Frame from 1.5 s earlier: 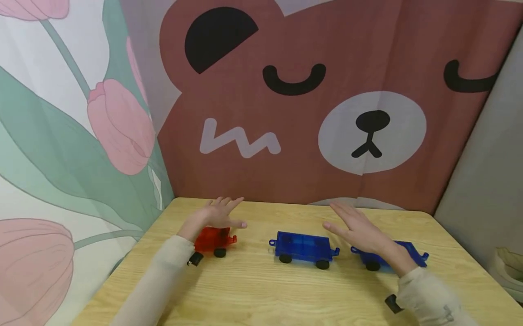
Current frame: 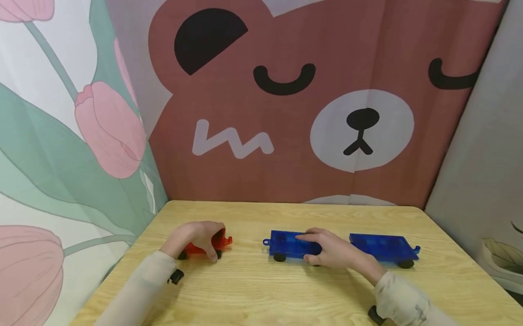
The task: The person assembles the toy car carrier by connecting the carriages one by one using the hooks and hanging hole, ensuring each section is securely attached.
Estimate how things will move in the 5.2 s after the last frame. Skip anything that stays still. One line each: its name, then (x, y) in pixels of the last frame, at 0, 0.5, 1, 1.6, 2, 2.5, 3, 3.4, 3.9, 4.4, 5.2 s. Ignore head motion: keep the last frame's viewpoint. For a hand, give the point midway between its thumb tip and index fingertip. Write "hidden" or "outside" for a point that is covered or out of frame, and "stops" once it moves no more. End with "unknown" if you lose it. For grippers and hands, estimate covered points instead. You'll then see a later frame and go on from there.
red toy carriage: (200, 243) (202, 243) (210, 246) (216, 248) stops
blue toy carriage: (295, 245) (297, 245) (296, 240) (297, 241) (296, 244) (293, 245) (282, 245) stops
left hand: (222, 249) (223, 250) (231, 254) (238, 256) (239, 256) stops
right hand: (302, 248) (303, 248) (302, 244) (303, 244) (302, 246) (300, 248) (289, 248) (286, 249) (284, 250) (286, 251) (295, 245)

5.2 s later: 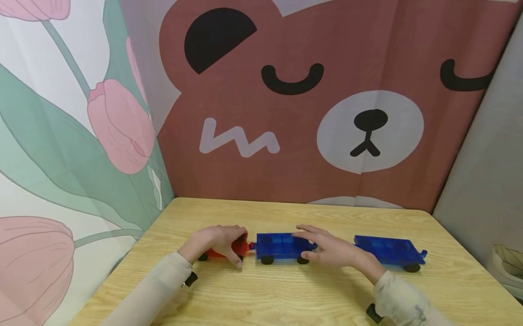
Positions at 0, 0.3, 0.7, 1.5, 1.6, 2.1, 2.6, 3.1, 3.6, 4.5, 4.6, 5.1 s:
blue toy carriage: (389, 251) (389, 251) (389, 251) (389, 251) (389, 251) (388, 253) (387, 252) (385, 252) (381, 249) (369, 244) (366, 243) (358, 242)
left hand: (247, 253) (259, 245) (274, 244) (275, 252) stops
right hand: (298, 245) (307, 232) (321, 219) (331, 217) (336, 221) (363, 247) (368, 252) (366, 252) (362, 249) (350, 243) (348, 243) (340, 243)

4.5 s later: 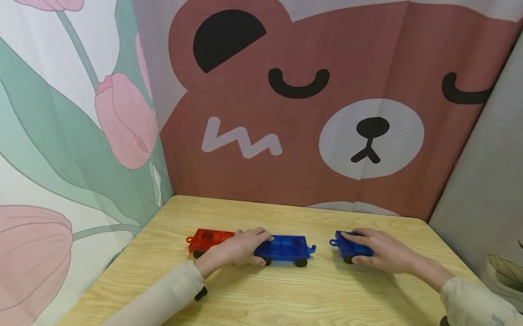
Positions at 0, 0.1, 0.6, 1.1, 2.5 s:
blue toy carriage: (368, 248) (365, 247) (357, 246) (355, 246) (347, 247)
right hand: (348, 247) (347, 247) (339, 247) (336, 247) (328, 248)

